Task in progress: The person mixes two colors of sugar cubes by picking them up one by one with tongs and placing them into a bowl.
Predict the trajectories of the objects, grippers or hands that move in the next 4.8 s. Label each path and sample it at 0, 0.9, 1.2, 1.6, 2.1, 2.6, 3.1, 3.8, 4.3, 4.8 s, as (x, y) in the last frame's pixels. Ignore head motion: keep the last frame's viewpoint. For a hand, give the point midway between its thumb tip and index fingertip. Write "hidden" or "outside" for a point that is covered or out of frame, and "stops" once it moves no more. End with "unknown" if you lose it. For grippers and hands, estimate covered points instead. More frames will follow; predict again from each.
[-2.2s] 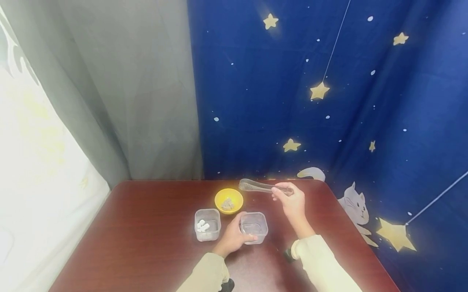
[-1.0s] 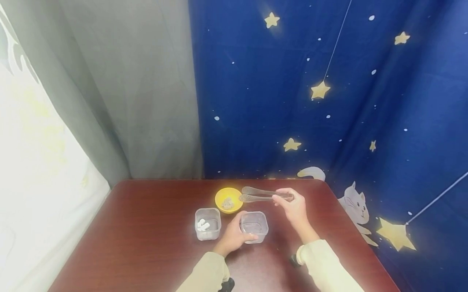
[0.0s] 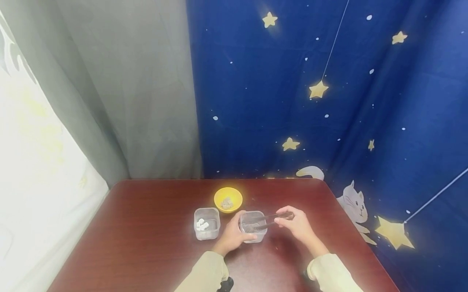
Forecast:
metal tongs: (268, 220) (267, 223) (267, 222) (267, 222) (268, 220) (270, 215) (269, 206) (264, 185) (262, 172) (262, 180)
brown sugar cube: hidden hidden hidden (250, 230) (248, 227) (247, 217) (247, 205) (242, 181) (240, 168) hidden
right hand: (273, 217) (268, 220) (268, 219) (268, 218) (272, 217) (275, 214) (275, 205) (271, 186) (269, 175) (269, 181)

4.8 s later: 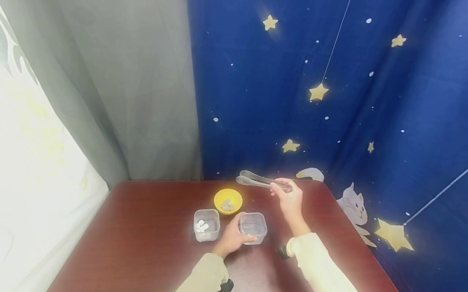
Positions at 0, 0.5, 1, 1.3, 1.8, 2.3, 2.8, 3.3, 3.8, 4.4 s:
metal tongs: (262, 182) (263, 199) (262, 203) (261, 206) (254, 209) (247, 212) (241, 215) (233, 216) (223, 218) (217, 219)
left hand: (248, 227) (246, 225) (243, 228) (241, 234) (232, 244) (218, 247) (203, 245) (194, 232) (195, 222) (200, 221)
right hand: (269, 183) (270, 199) (269, 205) (267, 207) (260, 210) (253, 212) (245, 214) (238, 215) (228, 215) (218, 215)

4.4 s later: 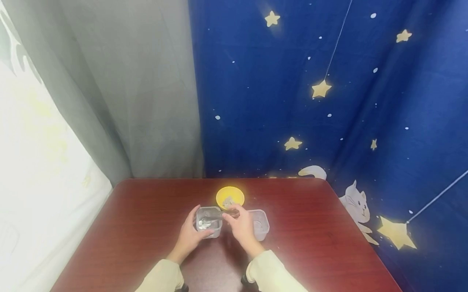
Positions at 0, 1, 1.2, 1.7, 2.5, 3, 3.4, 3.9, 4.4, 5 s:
metal tongs: (219, 217) (217, 216) (217, 215) (216, 216) (219, 215) (225, 211) (228, 205) (234, 196) (245, 186) (248, 184)
white sugar cube: hidden hidden hidden hidden hidden (204, 210) (205, 204) (210, 192) (223, 179) (230, 194)
right hand: (220, 213) (218, 213) (218, 214) (216, 213) (220, 214) (227, 211) (232, 205) (238, 197) (250, 188) (254, 187)

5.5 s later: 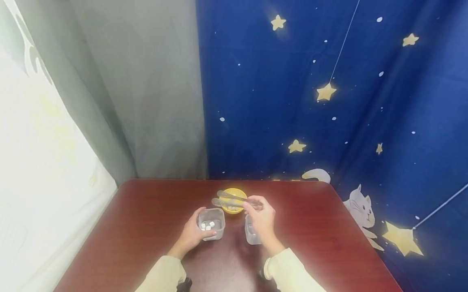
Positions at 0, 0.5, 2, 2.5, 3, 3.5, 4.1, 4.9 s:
metal tongs: (238, 202) (231, 210) (220, 218) (223, 217) (227, 213) (231, 207) (237, 189) (247, 184)
white sugar cube: (208, 228) (208, 228) hidden hidden (208, 213) (210, 205) (217, 185) (226, 207)
right hand: (242, 201) (233, 209) (222, 216) (226, 214) (230, 211) (234, 206) (241, 189) (252, 185)

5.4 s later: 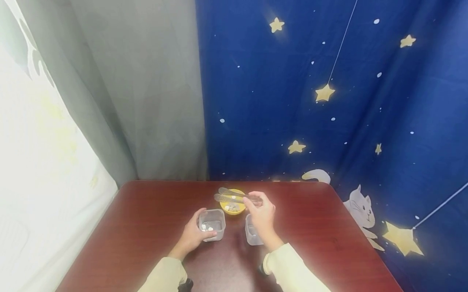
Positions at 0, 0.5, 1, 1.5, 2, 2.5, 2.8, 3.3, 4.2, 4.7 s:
metal tongs: (238, 198) (231, 210) (224, 216) (221, 218) (222, 217) (222, 216) (222, 217) (222, 217) (227, 213) (231, 206)
white sugar cube: (203, 227) (203, 227) hidden hidden hidden hidden hidden hidden (206, 215) (209, 207)
right hand: (243, 197) (233, 208) (225, 214) (222, 214) (222, 213) (223, 212) (223, 212) (222, 212) (229, 209) (235, 203)

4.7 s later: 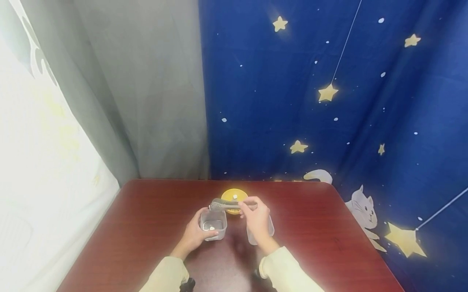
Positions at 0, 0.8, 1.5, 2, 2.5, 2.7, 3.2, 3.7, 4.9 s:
metal tongs: (233, 205) (247, 179) (254, 178) (241, 193) (231, 207) (228, 212) (225, 217) (224, 218) (226, 212)
white sugar cube: (211, 206) (224, 176) (235, 200) hidden hidden hidden hidden hidden hidden
white sugar cube: (212, 228) (212, 228) (212, 228) (212, 228) (212, 228) (212, 228) hidden hidden (208, 218)
right hand: (237, 203) (254, 179) (261, 179) (247, 190) (233, 203) (230, 207) (227, 212) (224, 213) (227, 208)

